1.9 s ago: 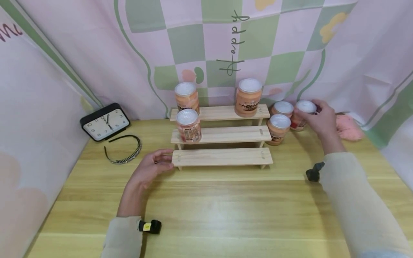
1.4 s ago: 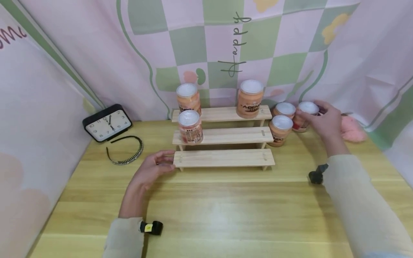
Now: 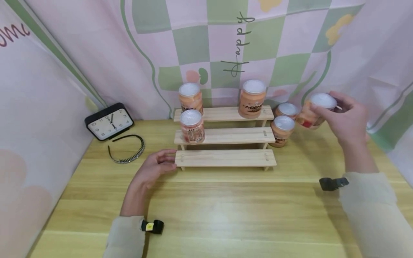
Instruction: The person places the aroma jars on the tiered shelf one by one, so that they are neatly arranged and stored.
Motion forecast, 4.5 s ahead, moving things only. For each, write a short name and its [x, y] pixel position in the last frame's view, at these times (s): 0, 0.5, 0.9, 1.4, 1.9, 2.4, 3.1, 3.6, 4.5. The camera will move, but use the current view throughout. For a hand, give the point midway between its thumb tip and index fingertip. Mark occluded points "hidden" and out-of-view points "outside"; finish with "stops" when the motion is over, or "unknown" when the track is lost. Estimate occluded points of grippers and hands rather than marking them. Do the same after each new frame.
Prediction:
orange aroma jar with white lid: [316, 110] [310, 111] [298, 117] [283, 121] [268, 123] [258, 125] [251, 125] stops
right hand: [328, 101] [322, 101] [310, 106] [296, 110] [280, 113] [268, 115] [261, 116] [266, 113] [293, 112]

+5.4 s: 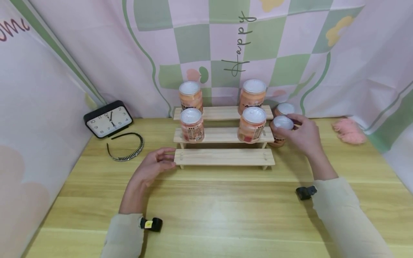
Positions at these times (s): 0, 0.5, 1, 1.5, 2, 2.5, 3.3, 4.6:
orange aroma jar with white lid: [281, 131] [283, 130] [286, 129] [291, 127] [286, 131] [272, 138] [248, 148] [213, 149]
right hand: [288, 122] [292, 120] [297, 119] [304, 118] [299, 121] [283, 128] [257, 140] [219, 144]

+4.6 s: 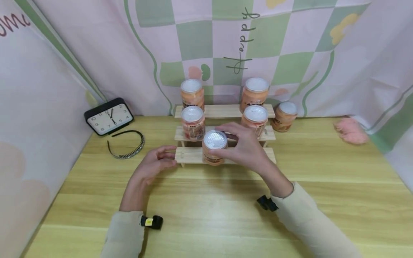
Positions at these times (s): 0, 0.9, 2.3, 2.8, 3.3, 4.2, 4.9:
orange aroma jar with white lid: [215, 148] [197, 150] [193, 150] stops
right hand: [221, 143] [202, 145] [210, 143] [234, 132] [256, 122] [293, 104] [297, 104]

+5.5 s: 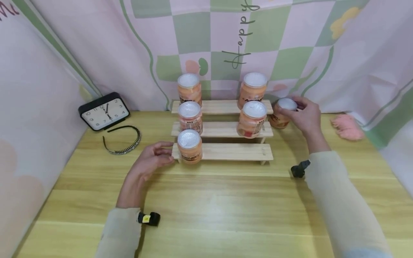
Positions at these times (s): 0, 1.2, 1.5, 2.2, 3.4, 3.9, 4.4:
orange aroma jar with white lid: [283, 113] [291, 112] [290, 117] [283, 125] [259, 141] [251, 147] [248, 148]
right hand: [292, 103] [304, 102] [305, 107] [297, 119] [272, 135] [264, 141] [259, 143]

